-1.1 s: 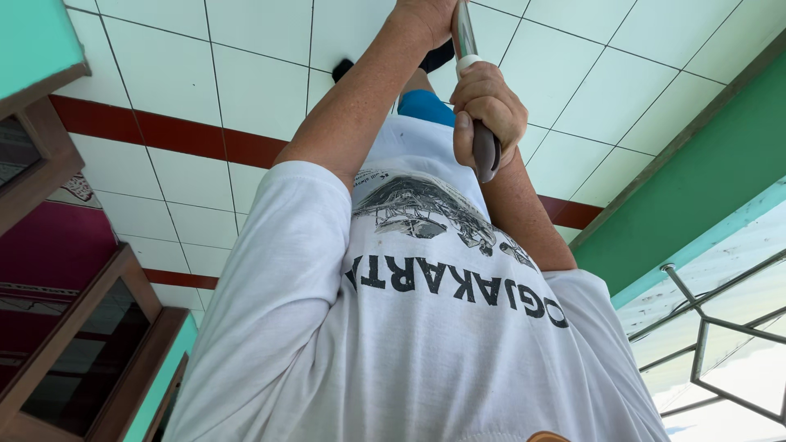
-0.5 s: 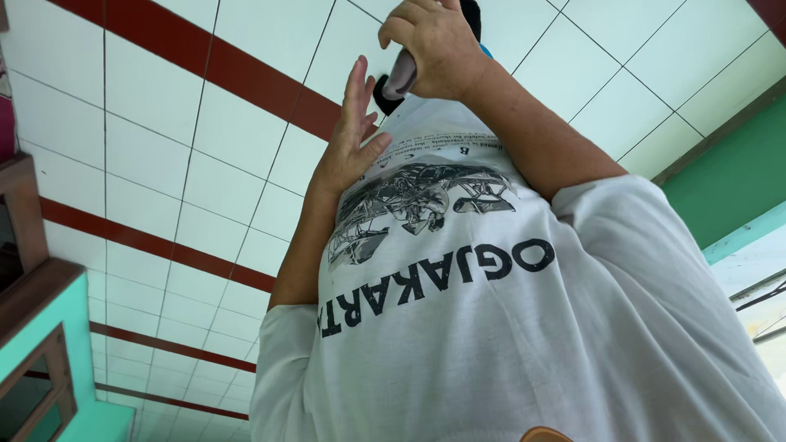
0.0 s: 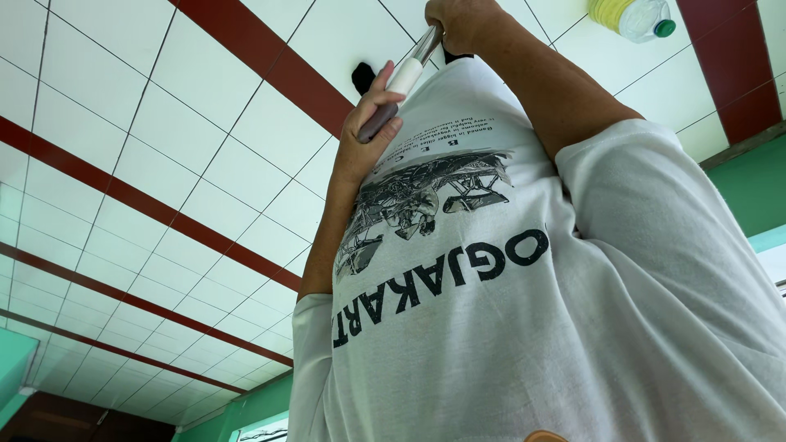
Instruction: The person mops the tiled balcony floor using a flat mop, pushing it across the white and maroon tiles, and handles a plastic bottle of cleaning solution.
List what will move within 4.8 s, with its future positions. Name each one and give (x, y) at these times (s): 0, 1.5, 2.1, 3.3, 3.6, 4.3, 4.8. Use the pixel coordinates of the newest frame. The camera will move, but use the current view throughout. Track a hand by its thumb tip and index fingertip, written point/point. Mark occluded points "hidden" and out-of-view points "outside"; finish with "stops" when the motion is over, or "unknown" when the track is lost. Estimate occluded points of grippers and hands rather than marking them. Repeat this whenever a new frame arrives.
flat mop with metal handle: (424, 47) (468, 37) (404, 61) (476, 31) (447, 54) (377, 84) (445, 96)
left hand: (400, 118)/(395, 103) (414, 102)/(411, 115) (328, 127)/(348, 143) (433, 108)/(428, 100) (401, 132)/(401, 116) (359, 198)/(359, 169) (396, 224)/(407, 191)
right hand: (447, 42)/(437, 25) (476, 40)/(479, 27) (409, 69)/(412, 58) (495, 31)/(499, 20) (461, 53)/(458, 42) (388, 98)/(384, 95) (486, 160)/(479, 135)

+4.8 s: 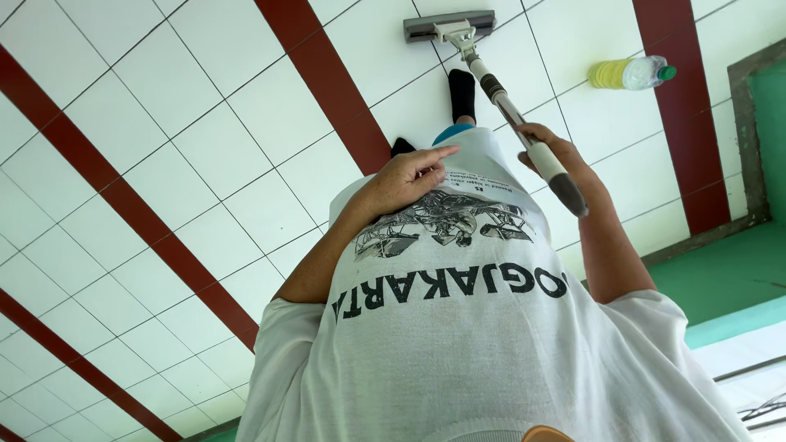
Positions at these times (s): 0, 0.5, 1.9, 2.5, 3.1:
flat mop with metal handle: (494, 91) (527, 136) (504, 136) (505, 51) (494, 100)
left hand: (447, 174)/(461, 148) (489, 183)/(499, 169) (521, 129)/(509, 133) (515, 33)/(515, 5) (509, 101)/(503, 72)
right hand: (517, 154)/(516, 131) (592, 260)/(578, 231) (487, 250)/(493, 261) (481, 148)/(486, 157) (474, 209)/(479, 221)

